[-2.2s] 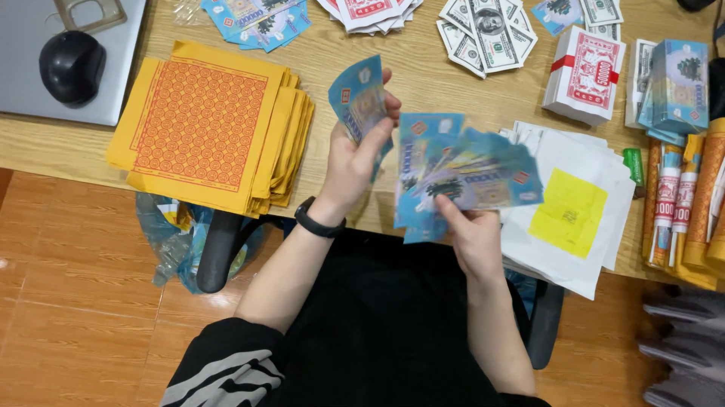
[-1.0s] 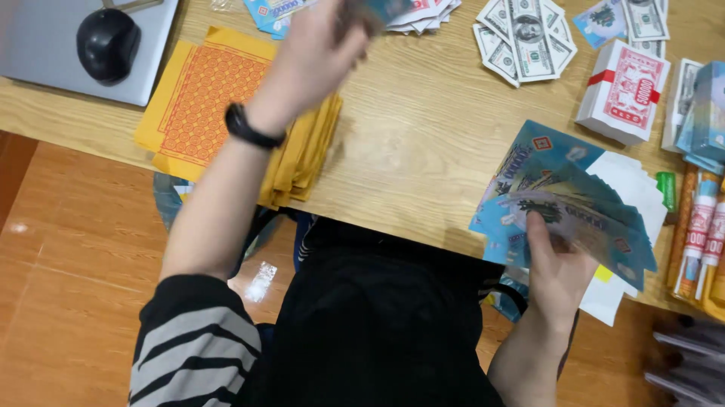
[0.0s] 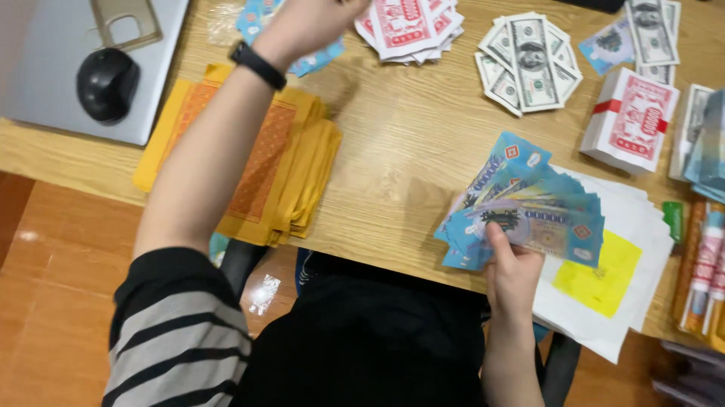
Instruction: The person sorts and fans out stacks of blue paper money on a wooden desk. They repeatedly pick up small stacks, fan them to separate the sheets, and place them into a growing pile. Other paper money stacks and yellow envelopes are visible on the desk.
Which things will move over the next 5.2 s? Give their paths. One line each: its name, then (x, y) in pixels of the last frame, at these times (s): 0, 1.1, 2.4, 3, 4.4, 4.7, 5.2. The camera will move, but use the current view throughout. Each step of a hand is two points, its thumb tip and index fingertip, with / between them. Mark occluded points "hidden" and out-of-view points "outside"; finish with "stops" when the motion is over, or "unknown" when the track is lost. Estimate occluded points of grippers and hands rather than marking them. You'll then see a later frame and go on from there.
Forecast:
fanned stack of blue paper money: (521, 210) (569, 241) (575, 248) (572, 250) (575, 240) (557, 236) (528, 230)
small bunch of blue paper money: hidden hidden hidden hidden (466, 188) (457, 183) (448, 164)
left hand: outside/(361, 4) (525, 205)/(500, 203) (510, 205)/(538, 183) (515, 219)/(501, 145) (467, 176)/(493, 180) (483, 194)/(499, 177) (467, 195)/(488, 163)
right hand: (491, 220)/(502, 208) (531, 248)/(544, 231) (525, 252)/(533, 239) (537, 247)/(538, 241) (534, 253)/(531, 267) (521, 226)/(512, 232) (501, 228)/(499, 220)

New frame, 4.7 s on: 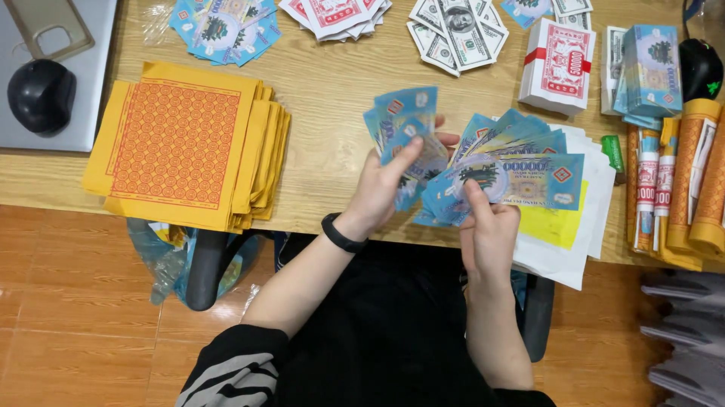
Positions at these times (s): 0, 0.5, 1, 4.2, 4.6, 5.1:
fanned stack of blue paper money: (504, 172) (480, 174) (457, 193) (485, 166) (490, 187) (436, 210)
small bunch of blue paper money: (406, 138) (394, 121) (386, 120) (226, 29) stops
left hand: (426, 139)/(442, 124) (412, 143)/(428, 112) (416, 156)/(425, 124) outside (438, 226)/(448, 188) (453, 194)/(452, 203)
right hand: (471, 169)/(465, 178) (455, 176)/(453, 170) (429, 211)/(415, 189) (474, 193)/(481, 189) (455, 214)/(479, 190) (435, 211)/(470, 172)

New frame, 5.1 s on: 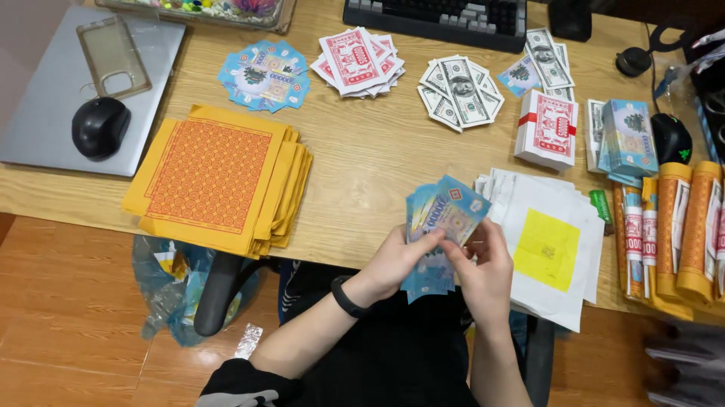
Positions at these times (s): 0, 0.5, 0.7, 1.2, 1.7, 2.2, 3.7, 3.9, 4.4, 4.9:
fanned stack of blue paper money: (442, 232) (442, 231) (419, 225) (432, 228) (473, 229) (441, 235) (386, 205) stops
small bunch of blue paper money: hidden hidden hidden hidden hidden hidden (394, 212) (424, 242) (347, 130) (292, 97)
left hand: (455, 224)/(454, 234) (435, 207)/(435, 217) (441, 220)/(433, 221) (443, 234)/(429, 217) (433, 212)/(423, 216) (446, 241)/(430, 216) (429, 247)/(429, 201) (433, 265)/(449, 228) (350, 144)/(358, 133) unknown
right hand: (438, 241)/(470, 207) (481, 230)/(484, 230) (484, 237)/(491, 234) (439, 239)/(458, 221) (488, 228)/(499, 223) (450, 241)/(457, 233) (436, 242)/(457, 198) (457, 238)/(453, 201) (488, 238)/(510, 207) (489, 227)/(510, 198)

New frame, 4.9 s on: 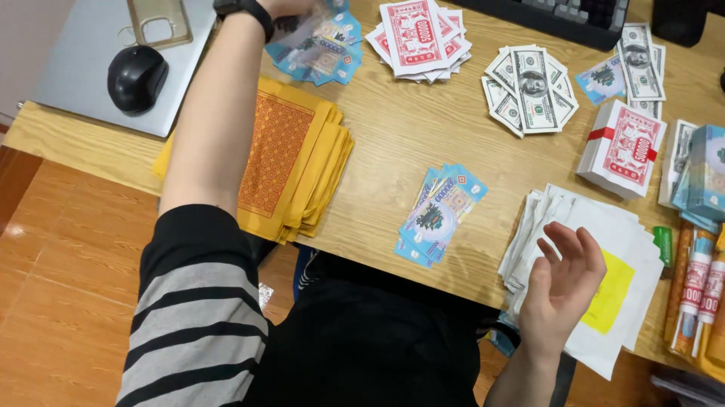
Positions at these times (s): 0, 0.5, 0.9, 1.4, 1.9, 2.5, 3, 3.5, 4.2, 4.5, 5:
fanned stack of blue paper money: (439, 214) (439, 214) (444, 204) (417, 260) (527, 269) (513, 277) (507, 276) (509, 270) (504, 279) stops
small bunch of blue paper money: (350, 74) (315, 45) stops
right hand: (546, 259)/(580, 233) (528, 249)/(552, 222) (484, 257)/(476, 249) (445, 276)/(436, 299) (502, 250)/(504, 254) (503, 262)/(508, 277) (486, 269)/(499, 258) (502, 265)/(507, 265) (491, 265)/(492, 265) (489, 264)/(488, 271) (491, 263)/(490, 273)

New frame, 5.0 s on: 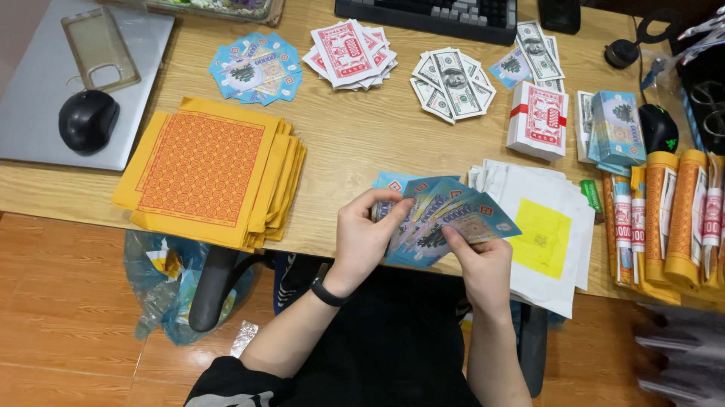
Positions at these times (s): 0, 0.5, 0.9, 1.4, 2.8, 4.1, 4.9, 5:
small bunch of blue paper money: hidden hidden (399, 192) (367, 197) (342, 173) (383, 172) (243, 64) (243, 78)
left hand: (408, 203)/(403, 195) (412, 208)/(421, 198) (412, 205)/(406, 176) (385, 192)/(384, 157) (367, 199)/(375, 161) (375, 191)/(383, 168) (243, 52)/(222, 58) (247, 53)/(226, 43)
right hand: (442, 223)/(443, 233) (436, 228)/(436, 231) (445, 226)/(445, 225) (448, 222)/(447, 230) (446, 215)/(451, 228) (438, 215)/(441, 220) (433, 220)/(433, 217) (435, 220)/(437, 215)

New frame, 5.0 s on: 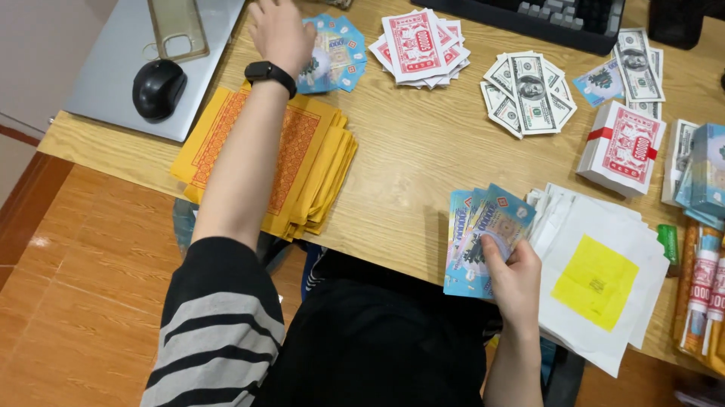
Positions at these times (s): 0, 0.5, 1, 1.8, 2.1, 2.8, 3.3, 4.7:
fanned stack of blue paper money: (485, 240) (529, 274) (491, 268) (506, 272) (494, 271) (502, 270) (521, 252) (450, 225)
small bunch of blue paper money: hidden hidden hidden hidden hidden (451, 221) (433, 218) (450, 247)
left hand: (317, 30)/(297, 18) (504, 264)/(506, 261) (485, 241)/(492, 242) (489, 243)/(479, 227) (487, 246)/(474, 220) (482, 245)/(475, 228) (442, 203)/(438, 189) (455, 250)/(483, 229)
right hand: (486, 238)/(488, 232) (510, 263)/(519, 252) (487, 250)/(511, 233) (505, 260)/(518, 251) (493, 252)/(505, 257) (475, 250)/(485, 234) (517, 244)/(523, 241) (443, 259)/(438, 238)

